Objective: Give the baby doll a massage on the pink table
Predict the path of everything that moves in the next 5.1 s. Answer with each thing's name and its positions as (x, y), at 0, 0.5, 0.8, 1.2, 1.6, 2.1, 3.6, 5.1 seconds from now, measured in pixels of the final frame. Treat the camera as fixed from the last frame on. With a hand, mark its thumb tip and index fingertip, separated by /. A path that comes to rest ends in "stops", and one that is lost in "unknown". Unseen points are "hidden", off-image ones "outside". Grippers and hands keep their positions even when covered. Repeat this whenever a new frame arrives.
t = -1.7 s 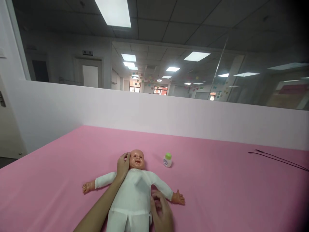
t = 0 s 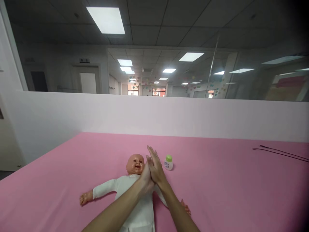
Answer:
baby doll in white onesie: (137, 209) (137, 209) (137, 209) (138, 199) (139, 198) (137, 200) stops
left hand: (147, 153)/(156, 150) (137, 152)/(140, 150) (128, 152)/(131, 156) (130, 151)/(135, 153) (133, 154)/(136, 155) (134, 154)/(135, 155) (137, 167)/(134, 157) (134, 165)/(134, 158)
right hand: (148, 156)/(148, 147) (144, 154)/(144, 149) (145, 157)/(143, 155) (145, 153)/(142, 155) (145, 156)/(143, 153) (144, 156)/(143, 153) (147, 157)/(144, 158) (144, 166)/(145, 160)

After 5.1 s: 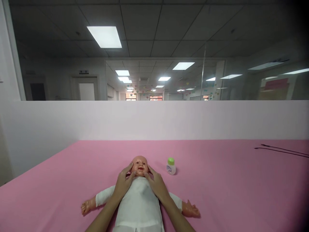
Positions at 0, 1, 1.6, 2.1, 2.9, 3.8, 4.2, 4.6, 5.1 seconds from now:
baby doll in white onesie: (140, 210) (139, 211) (139, 210) (136, 211) (136, 211) (136, 211) (136, 211) (137, 210) (134, 216)
left hand: (134, 170)/(133, 162) (131, 169)/(134, 162) (132, 173)/(132, 169) (136, 187)/(138, 188) (159, 156)/(167, 160) unknown
right hand: (144, 170)/(145, 164) (147, 169)/(145, 165) (148, 174)/(146, 172) (149, 173)/(148, 179) (174, 168)/(170, 158) (144, 191)/(148, 167) (152, 181)/(156, 170) (183, 198)/(187, 204) (181, 189)/(183, 193)

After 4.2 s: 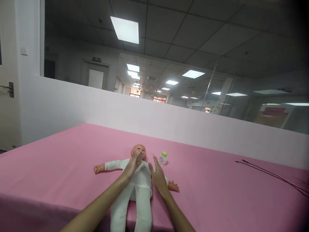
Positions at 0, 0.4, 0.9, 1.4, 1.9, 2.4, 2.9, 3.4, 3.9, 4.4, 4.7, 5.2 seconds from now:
left hand: (136, 151)/(145, 151) (107, 169)/(109, 165) (115, 156)/(110, 159) (130, 169)/(136, 168) (120, 160)/(120, 152) (120, 159)/(122, 158) (123, 165)/(130, 163) (116, 157)/(117, 159) (122, 162)/(125, 159) (121, 162)/(124, 160) (121, 166)/(128, 161) (117, 157)/(115, 159)
right hand: (150, 162)/(153, 156) (170, 180)/(171, 184) (170, 172)/(170, 176) (151, 180)/(148, 176) (161, 168)/(162, 167) (156, 169)/(156, 167) (151, 178)/(147, 171) (160, 168)/(161, 169) (153, 173)/(153, 168) (152, 175)/(152, 168) (152, 178)/(150, 169) (155, 170)/(155, 170)

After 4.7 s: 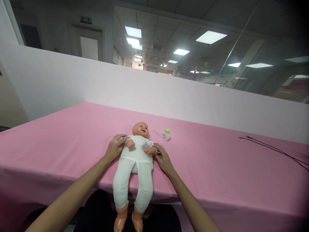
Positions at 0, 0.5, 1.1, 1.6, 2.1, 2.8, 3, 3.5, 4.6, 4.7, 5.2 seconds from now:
left hand: (123, 142)/(130, 138) (118, 134)/(116, 136) (120, 134)/(118, 136) (120, 135)/(118, 136) (120, 135)/(118, 136) (120, 135)/(118, 137) (120, 135)/(119, 136) (125, 142)/(130, 139) (117, 134)/(115, 136) (118, 135)/(117, 135) (121, 137)/(113, 126)
right hand: (155, 153)/(153, 145) (158, 147)/(158, 146) (158, 147)/(158, 147) (158, 147)/(158, 146) (158, 147)/(159, 147) (158, 147)/(159, 147) (161, 146)/(160, 147) (155, 153)/(152, 146) (166, 144)/(164, 147) (163, 145)/(162, 145) (161, 147)/(162, 145)

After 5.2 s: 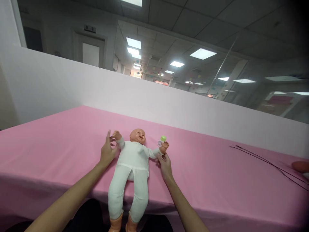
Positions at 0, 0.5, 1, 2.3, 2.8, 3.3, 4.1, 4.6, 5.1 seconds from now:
left hand: (119, 142)/(111, 131) (107, 141)/(103, 136) (155, 134)/(156, 135) unknown
right hand: (157, 153)/(158, 152) (169, 155)/(170, 154) (167, 146)/(166, 138) unknown

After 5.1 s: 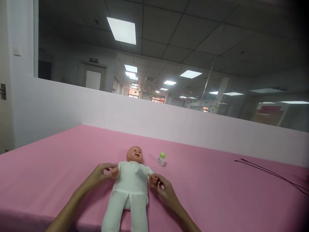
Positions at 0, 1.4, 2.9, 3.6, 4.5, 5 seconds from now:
right hand: (152, 180)/(150, 175) (149, 172)/(148, 169) (147, 176)/(146, 169) (147, 173)/(146, 169) (147, 175)/(146, 171) (149, 171)/(147, 170)

